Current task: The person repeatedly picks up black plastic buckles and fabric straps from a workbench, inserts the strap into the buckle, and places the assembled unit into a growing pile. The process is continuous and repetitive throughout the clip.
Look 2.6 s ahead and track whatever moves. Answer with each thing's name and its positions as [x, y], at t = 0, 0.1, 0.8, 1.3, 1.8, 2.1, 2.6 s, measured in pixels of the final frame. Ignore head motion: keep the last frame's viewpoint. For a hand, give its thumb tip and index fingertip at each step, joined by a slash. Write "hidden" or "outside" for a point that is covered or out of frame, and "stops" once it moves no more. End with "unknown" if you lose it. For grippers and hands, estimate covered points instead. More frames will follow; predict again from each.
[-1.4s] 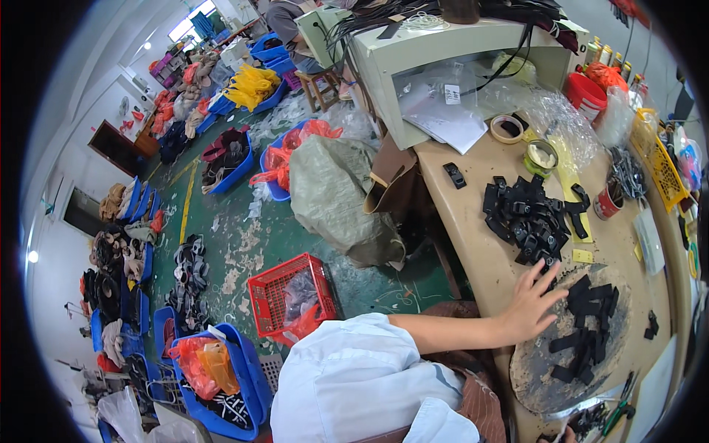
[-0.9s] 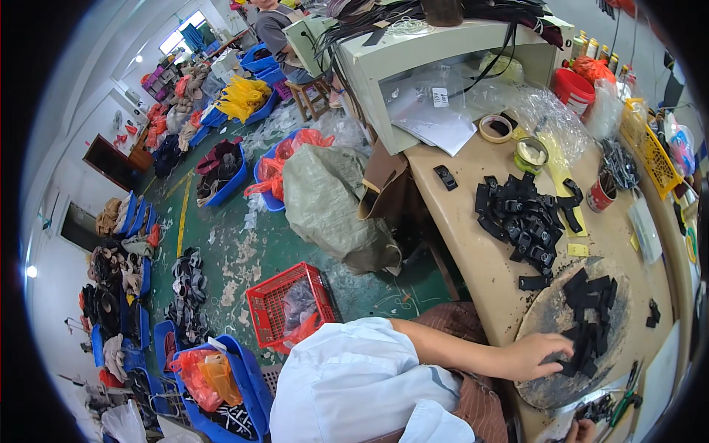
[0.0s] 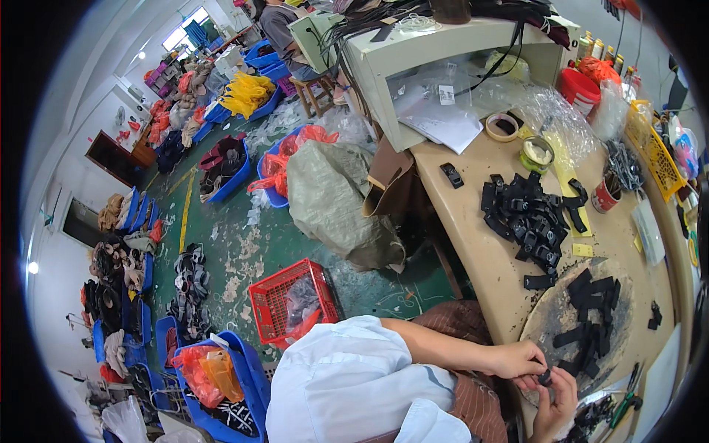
black plastic buckle: [546, 379] [542, 377] [541, 378] [525, 393] [541, 403] [552, 409] [548, 397]
short black fabric strap: [542, 375] [538, 375] [530, 382] [516, 396] [536, 396] [548, 395] [545, 393]
short black fabric strap: hidden hidden hidden hidden [584, 293] [588, 306] [574, 309]
left hand: [544, 369]/[543, 375] [542, 369]/[540, 374] [533, 379]/[536, 378] [516, 393]/[518, 389] [516, 391]/[515, 390] [580, 315]/[581, 299] [579, 308]/[579, 307]
right hand: [543, 388]/[553, 375] [541, 386]/[549, 378] [544, 387]/[549, 374] [525, 403]/[531, 389] [518, 404]/[528, 397] [547, 420]/[559, 412] [544, 409]/[558, 402]

